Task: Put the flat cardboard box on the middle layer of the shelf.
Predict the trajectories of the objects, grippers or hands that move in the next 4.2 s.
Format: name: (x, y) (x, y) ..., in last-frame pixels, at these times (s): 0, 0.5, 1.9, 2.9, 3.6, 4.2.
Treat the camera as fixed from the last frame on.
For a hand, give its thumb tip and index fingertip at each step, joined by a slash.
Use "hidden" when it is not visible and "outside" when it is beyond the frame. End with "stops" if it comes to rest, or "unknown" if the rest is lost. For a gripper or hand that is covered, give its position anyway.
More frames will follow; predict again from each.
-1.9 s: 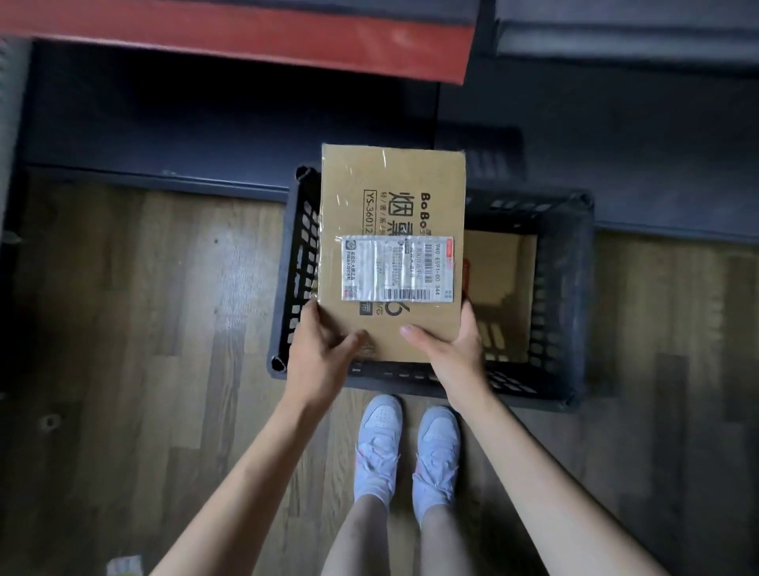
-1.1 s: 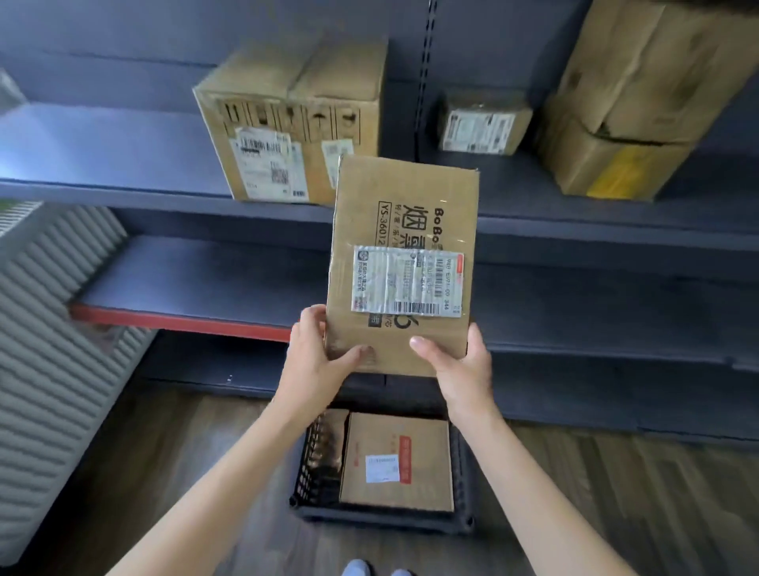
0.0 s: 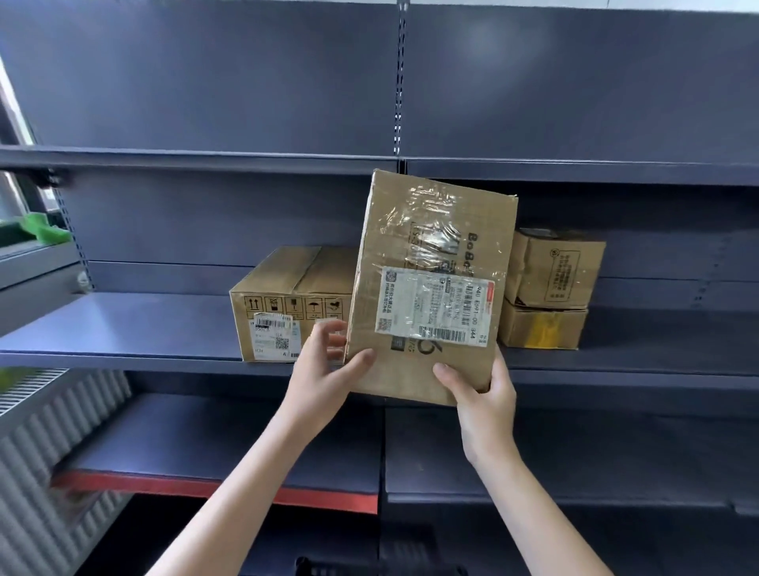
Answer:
cardboard box with black BoBo print: (431, 289) (442, 303) (350, 359) (386, 407) (407, 403) (508, 396)
left hand: (372, 350)/(355, 325) (366, 245)/(347, 201) (287, 394)/(257, 371) (332, 438)/(298, 412) (355, 429)/(326, 402) (456, 419)/(424, 388)
right hand: (431, 369)/(467, 330) (450, 384)/(479, 339) (403, 380)/(444, 299) (447, 433)/(468, 397) (465, 432)/(487, 398) (572, 429)/(596, 400)

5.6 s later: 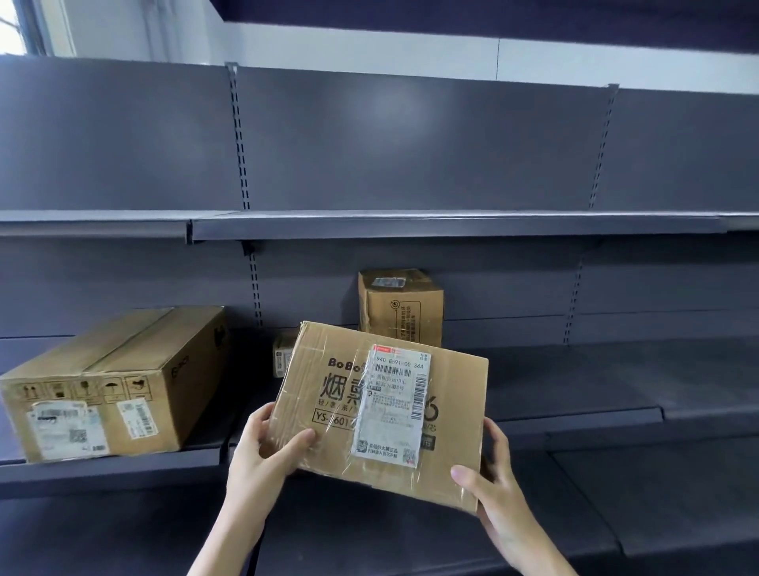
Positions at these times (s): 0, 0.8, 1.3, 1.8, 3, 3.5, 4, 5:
cardboard box with black BoBo print: (379, 416) (426, 431) (522, 411) (558, 364) (495, 336) stops
left hand: (312, 435)/(286, 402) (368, 448)/(347, 421) (462, 440)/(439, 417) (525, 405)/(491, 369) (472, 363)/(443, 338) (470, 359)/(443, 335) (472, 375)/(452, 356) (397, 544)/(394, 485)
right hand: (446, 483)/(468, 423) (494, 499)/(514, 441) (594, 459)/(589, 406) (605, 391)/(610, 346) (527, 363)/(534, 333) (523, 357)/(532, 328) (530, 374)/(548, 343) (539, 540)/(529, 481)

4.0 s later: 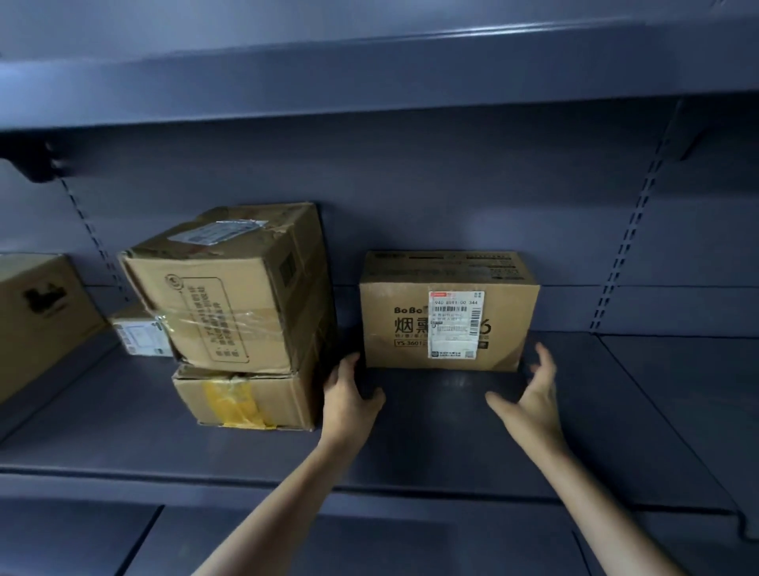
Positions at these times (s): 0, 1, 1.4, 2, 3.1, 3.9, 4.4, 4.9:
left hand: (377, 389)/(355, 352) outside outside outside outside outside outside outside
right hand: (486, 393)/(534, 342) outside outside outside outside outside outside outside

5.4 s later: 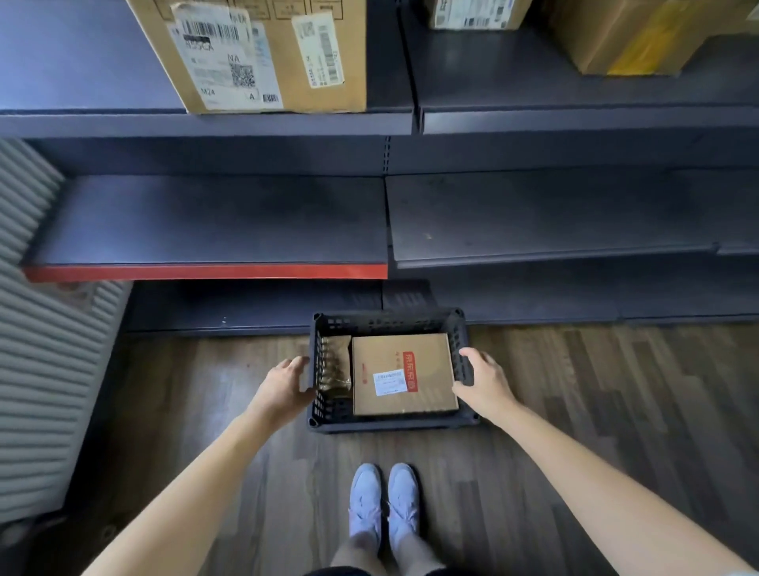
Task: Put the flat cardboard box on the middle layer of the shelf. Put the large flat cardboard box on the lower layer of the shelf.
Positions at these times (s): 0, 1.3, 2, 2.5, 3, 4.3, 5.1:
large flat cardboard box with red logo: (403, 374) (402, 368) (402, 369) (404, 367) (402, 361) (400, 216) outside
left hand: (312, 391)/(306, 358) (364, 406)/(353, 394) (369, 410)/(354, 395) (364, 410)/(350, 391) (355, 406)/(340, 382) (280, 341)/(224, 263) (183, 150)/outside
right hand: (456, 386)/(460, 355) (435, 402)/(454, 383) (433, 402)/(451, 381) (430, 402)/(455, 378) (435, 398)/(467, 380) (506, 315)/(572, 241) (580, 109)/outside

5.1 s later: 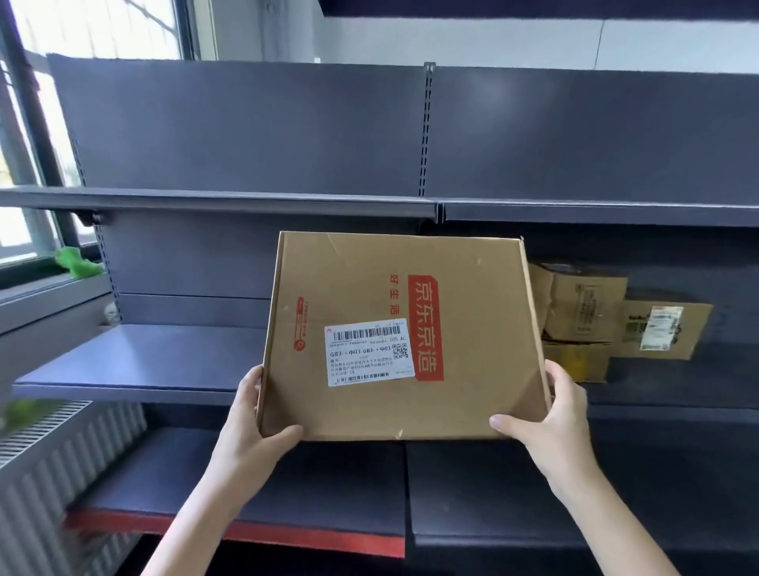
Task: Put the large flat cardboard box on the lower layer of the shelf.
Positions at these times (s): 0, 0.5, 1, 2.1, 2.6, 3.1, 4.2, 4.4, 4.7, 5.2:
large flat cardboard box with red logo: (403, 337) (386, 349) (354, 374) (108, 415) (179, 363) (128, 367) (166, 349) (177, 336) (186, 336) (206, 323)
left hand: (298, 428)/(275, 364) (284, 443)/(264, 378) (244, 478)/(225, 404) outside (16, 446)/(32, 376) outside (64, 379)/(80, 356) (83, 356)/(95, 336) (103, 340)/(115, 329) (134, 324)/(144, 316)
right hand: (486, 418)/(534, 355) (466, 423)/(504, 361) (433, 450)/(470, 386) (175, 480)/(244, 411) (236, 434)/(300, 373) (189, 433)/(253, 371) (199, 380)/(247, 349) (207, 360)/(255, 335) (216, 349)/(246, 339) (233, 339)/(267, 323)

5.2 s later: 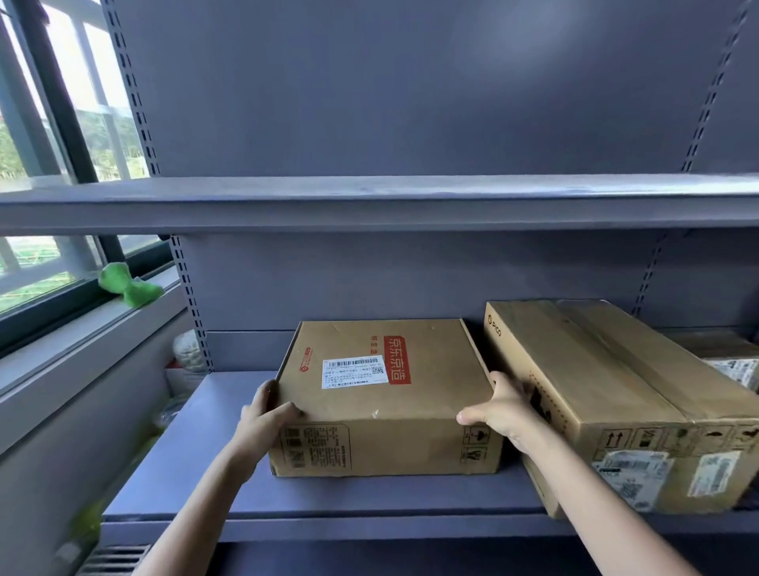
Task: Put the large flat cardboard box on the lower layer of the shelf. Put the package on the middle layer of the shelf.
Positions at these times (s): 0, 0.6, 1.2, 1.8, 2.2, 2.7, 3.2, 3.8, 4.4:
left hand: (297, 412)/(290, 386) (298, 409)/(289, 382) (311, 552)/(299, 498) outside outside outside outside outside outside
right hand: (455, 424)/(480, 385) (456, 421)/(481, 385) (486, 569)/(513, 497) outside outside outside outside outside outside

